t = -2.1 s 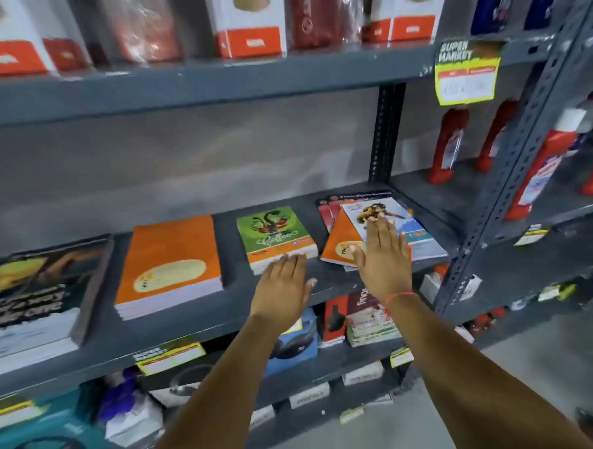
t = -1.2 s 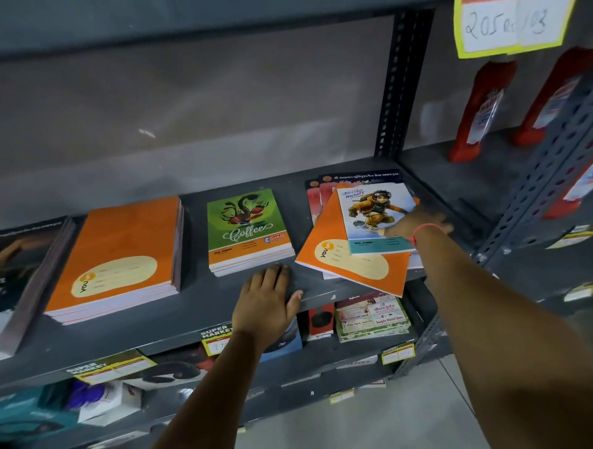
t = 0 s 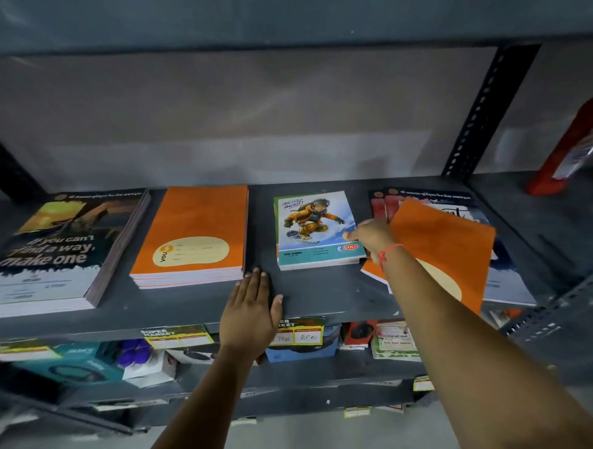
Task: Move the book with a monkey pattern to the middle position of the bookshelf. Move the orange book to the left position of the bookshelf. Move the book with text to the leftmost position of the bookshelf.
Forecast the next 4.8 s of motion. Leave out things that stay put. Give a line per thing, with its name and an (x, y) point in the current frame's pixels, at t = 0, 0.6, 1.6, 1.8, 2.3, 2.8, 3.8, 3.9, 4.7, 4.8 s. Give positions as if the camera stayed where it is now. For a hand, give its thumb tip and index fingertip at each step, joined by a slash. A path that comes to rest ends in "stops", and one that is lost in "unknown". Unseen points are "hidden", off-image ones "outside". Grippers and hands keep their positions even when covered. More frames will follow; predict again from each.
orange notebook: (437, 250) (443, 256) (437, 220) (335, 203) (190, 226) (201, 231) (180, 235) stops
"Present is a gift, open it" notebook: (482, 245) (482, 245) (482, 245) (482, 245) (482, 245) (482, 245) (447, 242) (447, 241) (231, 199) (172, 206)
left hand: (276, 295)/(262, 270) (307, 286)/(302, 287) (373, 222)/(374, 224) (285, 217)/(280, 211) (142, 249)/(123, 249) (140, 238)/(136, 243) (408, 270)/(402, 266) (407, 271)/(395, 267) (151, 241)/(136, 234) (78, 248)/(88, 230)
right hand: (340, 232)/(349, 235) (389, 234)/(387, 241) (458, 243)/(466, 242) (365, 226)/(369, 219) (218, 239)/(225, 239) (231, 226)/(246, 227) (491, 274)/(501, 275) (491, 274)/(500, 277) (264, 225)/(268, 224) (191, 231)/(190, 229)

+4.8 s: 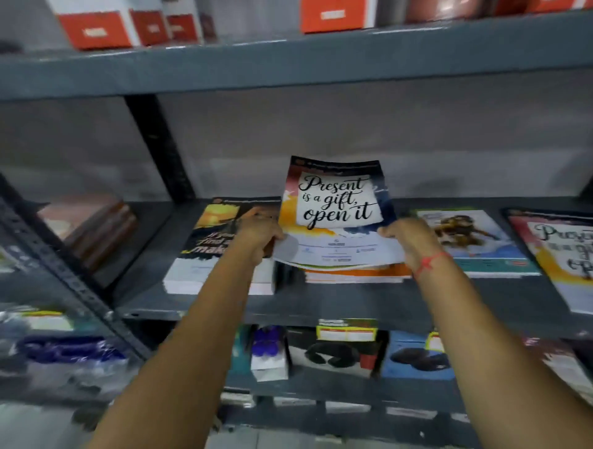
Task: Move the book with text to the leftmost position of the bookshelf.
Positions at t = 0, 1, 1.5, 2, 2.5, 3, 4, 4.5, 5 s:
"Present is a gift, open it" notebook: (335, 210) (252, 240) (226, 234) (226, 234) (226, 234) (226, 234) (226, 234) hidden hidden
"Present is a gift, open it" notebook: (565, 255) (565, 255) (565, 255) (565, 255) outside outside (290, 223) (233, 243) (233, 242)
left hand: (282, 238)/(287, 224) (175, 260)/(174, 264) (331, 223)/(343, 222) outside (579, 286)/(563, 286) (588, 289)/(580, 285) (223, 244)/(229, 239) (176, 269)/(168, 268) (177, 252)/(184, 248)
right hand: (378, 231)/(377, 229) (263, 259)/(287, 252) (412, 230)/(397, 226) outside outside outside (329, 249)/(340, 242) (264, 270)/(276, 267) (264, 248)/(279, 246)

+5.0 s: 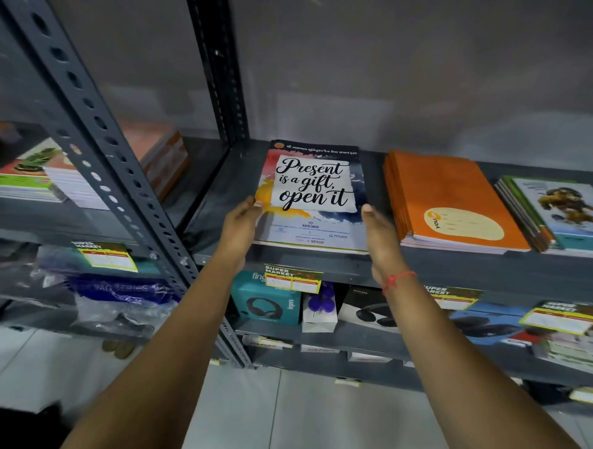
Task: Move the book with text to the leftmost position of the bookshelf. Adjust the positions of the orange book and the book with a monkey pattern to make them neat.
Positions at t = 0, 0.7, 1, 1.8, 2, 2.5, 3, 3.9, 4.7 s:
left hand: (264, 200)/(263, 196) (257, 240)/(249, 220) (258, 243)/(249, 219) (258, 228)/(250, 216) (257, 227)/(250, 214) (256, 227)/(248, 214) (300, 221)/(284, 194) (426, 236)/(405, 216) (417, 232)/(404, 217)
right hand: (361, 204)/(366, 203) (351, 250)/(366, 222) (356, 254)/(372, 224) (354, 241)/(370, 220) (359, 238)/(372, 221) (360, 239)/(371, 221) (392, 244)/(383, 243) (507, 245)/(518, 219) (503, 244)/(510, 223)

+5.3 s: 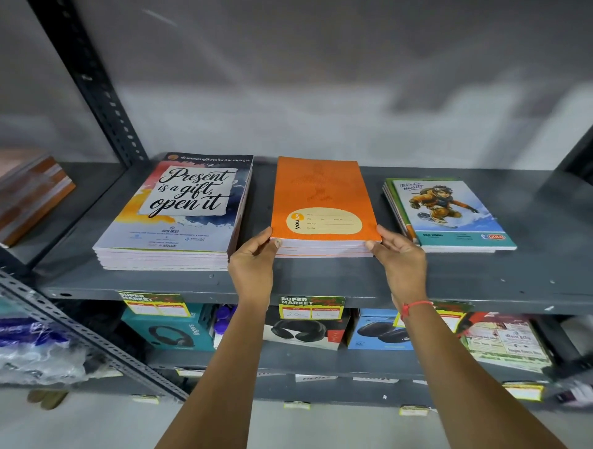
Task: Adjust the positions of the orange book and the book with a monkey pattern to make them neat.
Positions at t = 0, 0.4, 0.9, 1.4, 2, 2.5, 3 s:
small notebook with snowboarding monkey cover: (447, 213) (447, 213) (447, 213) (425, 214) (424, 213) (422, 209) (422, 208)
left hand: (277, 239)/(269, 227) (276, 238)/(268, 227) (395, 240)/(399, 224) (418, 233)/(405, 222) (423, 246)/(406, 225) (418, 243)/(403, 227) (415, 239)/(403, 225)
right hand: (365, 243)/(376, 225) (366, 243)/(377, 226) (509, 240)/(508, 226) (488, 222)/(479, 216) (485, 252)/(488, 219) (485, 246)/(486, 224) (486, 244)/(486, 225)

